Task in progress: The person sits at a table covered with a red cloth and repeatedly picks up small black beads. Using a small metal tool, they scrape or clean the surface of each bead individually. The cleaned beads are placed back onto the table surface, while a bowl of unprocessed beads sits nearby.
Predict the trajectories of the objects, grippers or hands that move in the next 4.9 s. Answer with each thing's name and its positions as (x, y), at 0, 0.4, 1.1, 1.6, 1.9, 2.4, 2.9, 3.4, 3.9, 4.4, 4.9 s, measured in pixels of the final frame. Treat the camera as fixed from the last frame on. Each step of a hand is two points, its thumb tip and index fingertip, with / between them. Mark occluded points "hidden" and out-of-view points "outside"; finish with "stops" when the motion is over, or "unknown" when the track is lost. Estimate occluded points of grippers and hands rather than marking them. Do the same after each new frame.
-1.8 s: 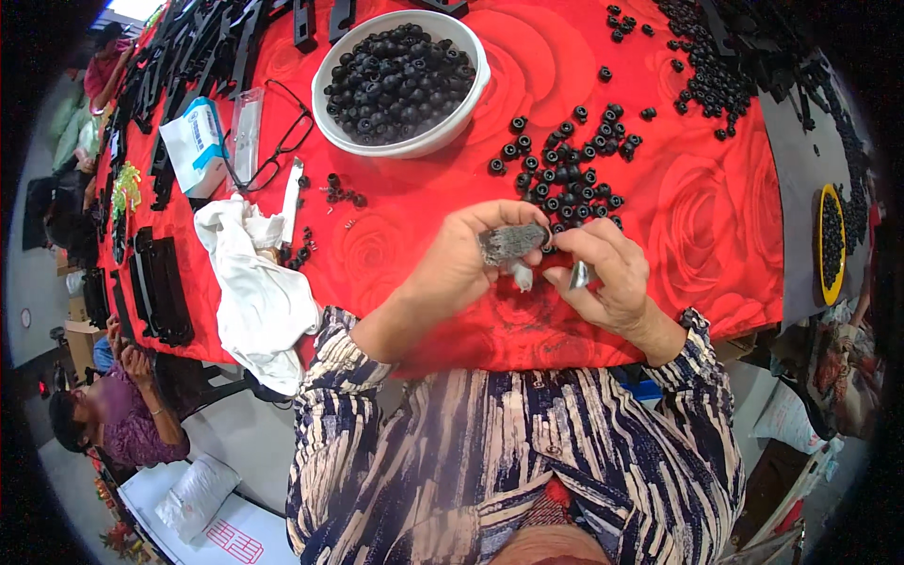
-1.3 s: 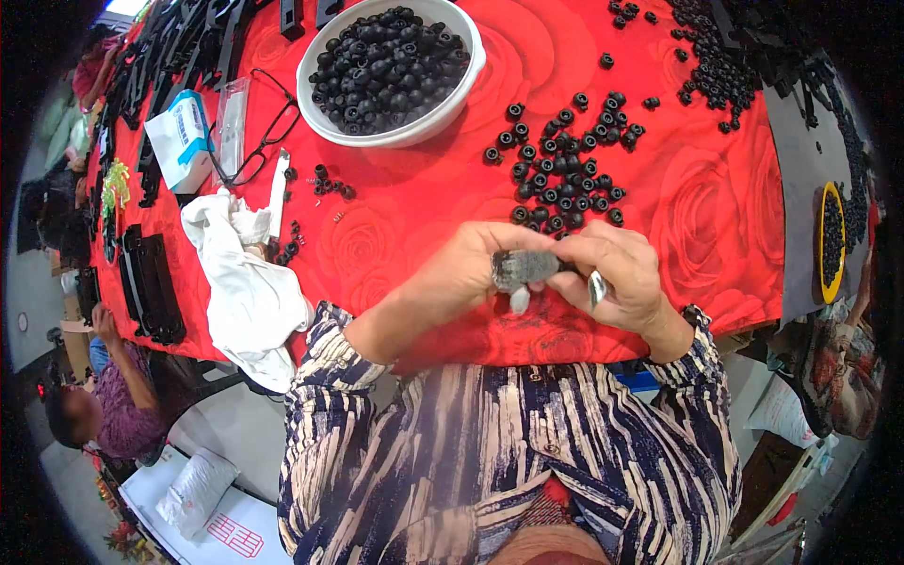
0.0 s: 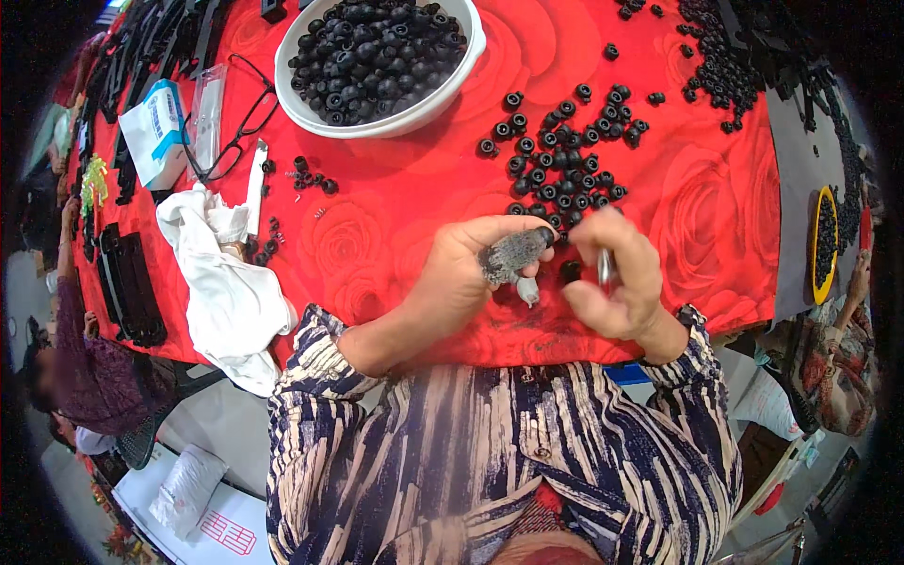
small metal scraping blade: (605, 267) (566, 228) (559, 232) (557, 242) (592, 237) (575, 269) (591, 264) (600, 252) (588, 308) (591, 299) (587, 315)
small black bead: (544, 236) (549, 244) (545, 247) (544, 253) (529, 224) (555, 261) (539, 239) (554, 250) (559, 286) (552, 269) (547, 263)
left hand: (524, 244)/(547, 228) (531, 253)/(547, 236) (529, 251)/(548, 245) (536, 250)/(548, 257) (510, 219)/(534, 224) (531, 263)/(552, 262) (532, 259)/(539, 228) (545, 273)/(548, 236) (539, 289)/(550, 287) (534, 289)/(553, 269) (531, 284)/(550, 257)
right hand: (565, 279)/(572, 241) (572, 237)/(562, 221) (569, 245)/(561, 224) (564, 255)/(560, 234) (572, 264)/(575, 230) (555, 276)/(560, 245) (554, 269)/(565, 243) (553, 260)/(562, 242) (552, 306)/(555, 274) (554, 288)/(557, 259) (547, 287)/(561, 256)

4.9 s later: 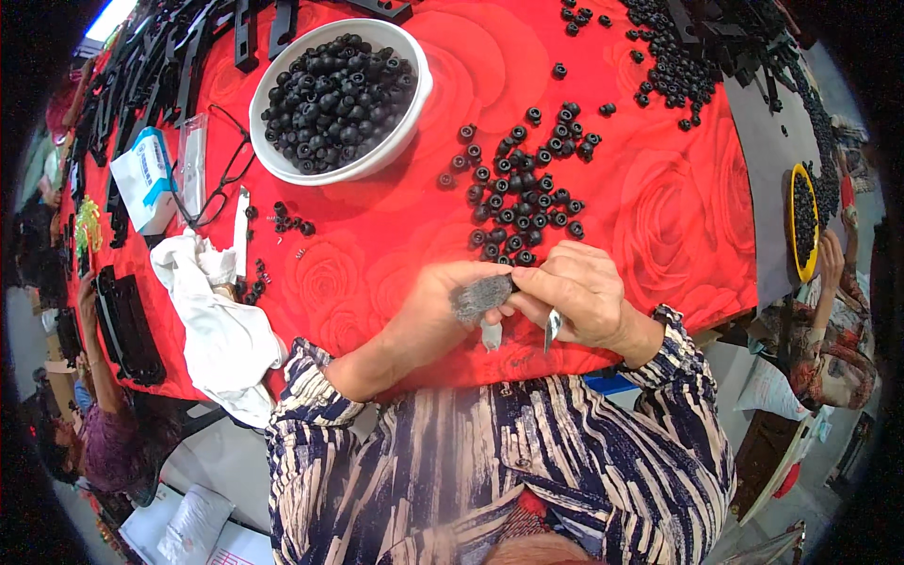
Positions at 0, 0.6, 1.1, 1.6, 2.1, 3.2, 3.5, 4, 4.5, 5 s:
small metal scraping blade: (552, 328) (554, 316) (533, 251) (519, 251) (520, 251) (549, 263) (546, 321) (554, 324) (525, 248) (521, 247)
small black bead: (511, 282) (515, 278) (504, 266) (509, 266) (510, 265) (501, 260) (518, 278) (517, 274) (511, 267) (511, 263)
left hand: (500, 304)/(516, 276) (497, 282)/(516, 272) (490, 275)/(509, 257) (489, 276)/(510, 257) (485, 272)/(510, 256) (485, 261)/(508, 258) (494, 269)/(516, 276) (493, 272)/(519, 269) (493, 272)/(511, 259) (490, 269)/(512, 252)
right hand: (513, 305)/(520, 274) (513, 294)/(517, 268) (535, 265)/(525, 240) (529, 258)/(518, 241) (530, 257)/(520, 242) (527, 285)/(522, 251) (512, 296)/(515, 260) (515, 293)/(522, 269) (533, 258)/(526, 237) (529, 257)/(523, 237)

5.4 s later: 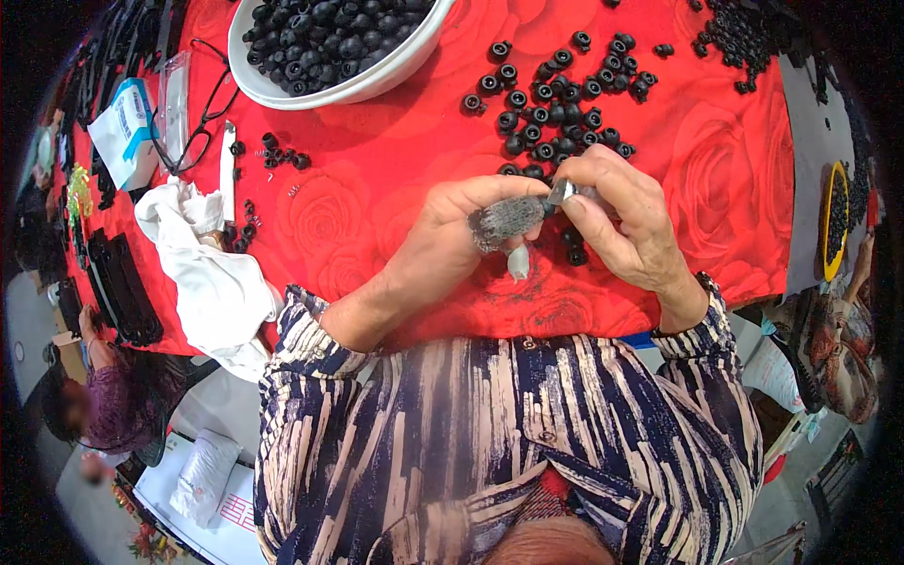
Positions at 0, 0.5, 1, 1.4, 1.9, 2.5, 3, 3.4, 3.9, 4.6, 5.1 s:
small metal scraping blade: (561, 192) (557, 220) (584, 263) (582, 280) (597, 211) (587, 194) (568, 244) (581, 289) (592, 188) (556, 188) (556, 198)
small black bead: (547, 206) (543, 208) (558, 226) (551, 221) (549, 189) (546, 186) (539, 205) (547, 222) (532, 193) (543, 207) (545, 212)
left hand: (522, 212)/(550, 198) (525, 211)/(543, 196) (533, 221)/(555, 227) (533, 216)/(551, 220) (522, 198)/(538, 172) (529, 224)/(534, 166) (509, 197)/(531, 197) (519, 220)/(548, 209) (501, 206)/(533, 185) (515, 219)/(543, 187) (517, 213)/(545, 197)
right hand: (569, 203)/(565, 179) (562, 234)/(557, 209) (552, 245)/(555, 203) (553, 235)/(555, 210) (552, 200)/(555, 177) (535, 197)/(542, 172) (544, 227)/(530, 186) (547, 236)/(550, 211) (588, 211)/(572, 173) (568, 197)/(559, 175) (568, 211)/(560, 188)

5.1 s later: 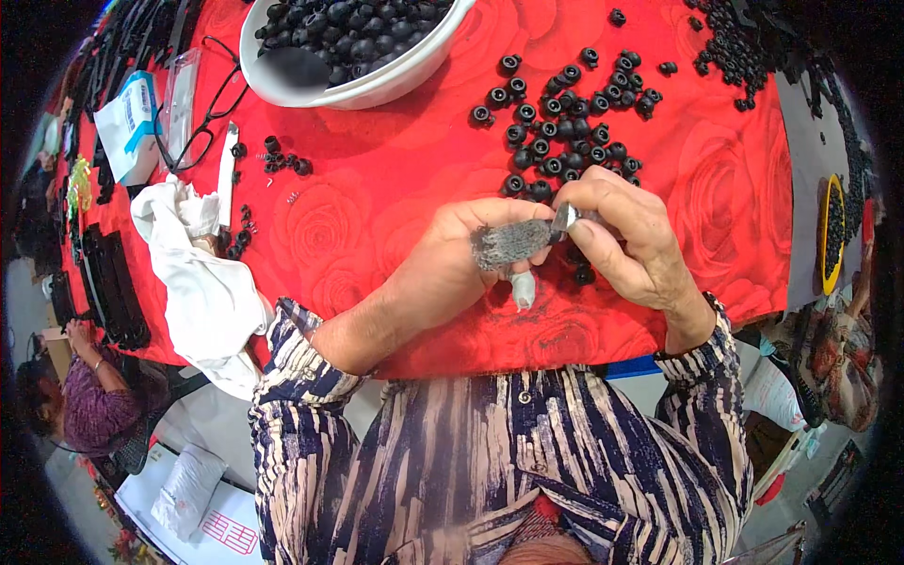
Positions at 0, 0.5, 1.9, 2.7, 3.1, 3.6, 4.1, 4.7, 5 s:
small metal scraping blade: (565, 218) (582, 262) (609, 224) (603, 253) (604, 266) (609, 290) (609, 314) (584, 201) (571, 206)
small black bead: (514, 184) (514, 184) hidden (547, 226) (559, 243) (563, 251) (562, 242) (549, 224) (554, 227)
left hand: (525, 231)/(553, 216) (529, 238)/(553, 234) (491, 185)/(491, 162) (527, 221)/(544, 207) (539, 234)/(561, 226) (548, 251)/(571, 245) (547, 247)/(569, 234) (531, 232)/(553, 216) (533, 232)/(555, 213)
right hand: (576, 231)/(569, 207) (564, 262)/(568, 214) (579, 200)/(596, 185) (562, 249)/(558, 202) (554, 260)/(556, 220) (556, 272)/(557, 227) (560, 268)/(574, 235) (591, 224)/(581, 184) (582, 223)/(575, 191)

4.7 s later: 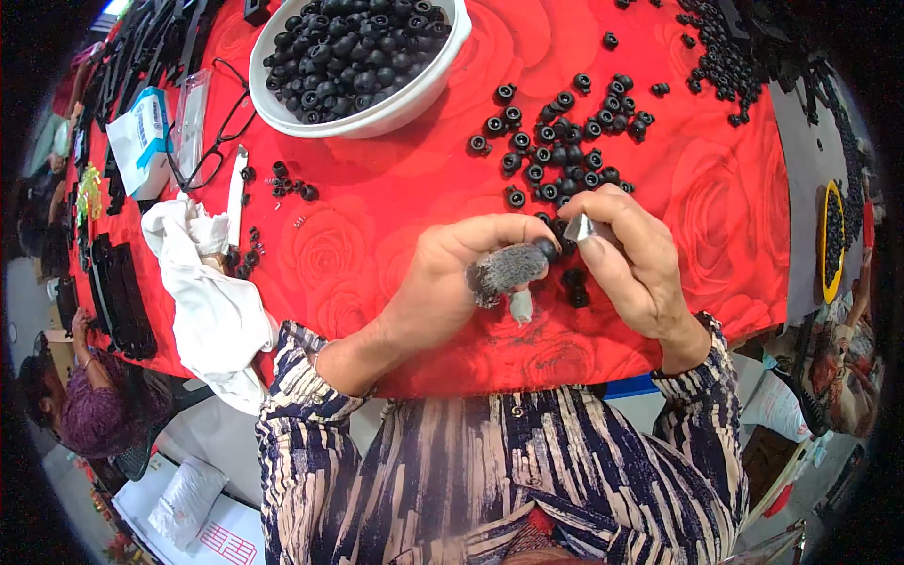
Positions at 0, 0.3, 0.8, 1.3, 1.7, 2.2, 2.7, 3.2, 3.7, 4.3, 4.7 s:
small metal scraping blade: (579, 227) (567, 232) (564, 235) (564, 240) (563, 240) (563, 253) (575, 273) (605, 306) (594, 257) (597, 310) (589, 329)
small black bead: (545, 250) (550, 252) (548, 251) (548, 253) (550, 256) (553, 266) (558, 264) (549, 252) (563, 252) (560, 279) (555, 259)
left hand: (528, 258)/(549, 242) (529, 258)/(551, 239) (529, 258)/(550, 242) (527, 260)/(551, 244) (527, 262)/(549, 243) (525, 268)/(552, 259) (533, 263)/(558, 262) (533, 257)/(554, 241) (542, 276)/(553, 242) (537, 273)/(558, 278) (534, 261)/(558, 250)
right hand: (586, 249)/(576, 211) (577, 248)/(571, 217) (572, 251)/(567, 221) (575, 252)/(567, 226) (574, 254)/(565, 228) (574, 264)/(564, 243) (563, 279)/(565, 237) (562, 282)/(571, 258) (553, 270)/(560, 242) (549, 307)/(554, 264) (553, 284)/(564, 254)

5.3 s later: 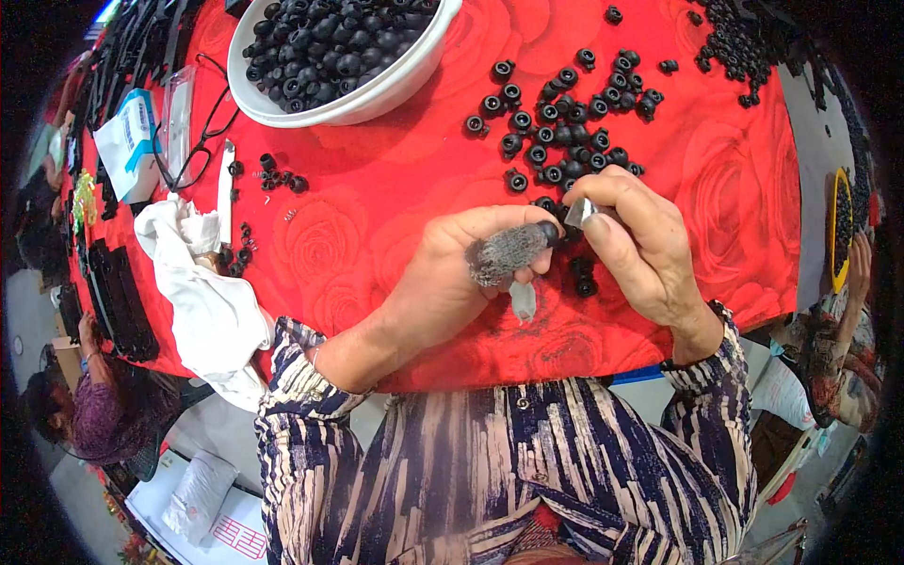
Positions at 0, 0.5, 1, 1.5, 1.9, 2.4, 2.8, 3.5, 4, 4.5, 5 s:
small metal scraping blade: (581, 213) (570, 220) (571, 218) (572, 228) (612, 223) (595, 312) (614, 274) (637, 168) (625, 167) (630, 180) (623, 272)
small black bead: (548, 233) (553, 235) (557, 234) (559, 243) (550, 229) (565, 244) (566, 229) hidden hidden hidden hidden
small black bead: (545, 205) (545, 205) (545, 205) (545, 205) (545, 205) (545, 205) (545, 205) (545, 205) (544, 196) (544, 188) (571, 246)
left hand: (523, 236)/(553, 220) (527, 237)/(559, 220) (530, 232)/(560, 221) (531, 242)/(561, 226) (530, 230)/(559, 222) (533, 237)/(564, 233) (520, 234)/(557, 216) (437, 126)/(433, 89) (524, 225)/(532, 199) (528, 188)/(547, 175) (542, 245)/(572, 235)
right hand: (588, 224)/(580, 200) (579, 228)/(570, 208) (581, 230)/(573, 211) (578, 240)/(574, 220) (587, 258)/(583, 220) (561, 262)/(570, 236) (571, 236)/(588, 232) (604, 145)/(621, 144) (601, 146)/(619, 140) (595, 182)/(602, 157) (576, 257)/(579, 227)

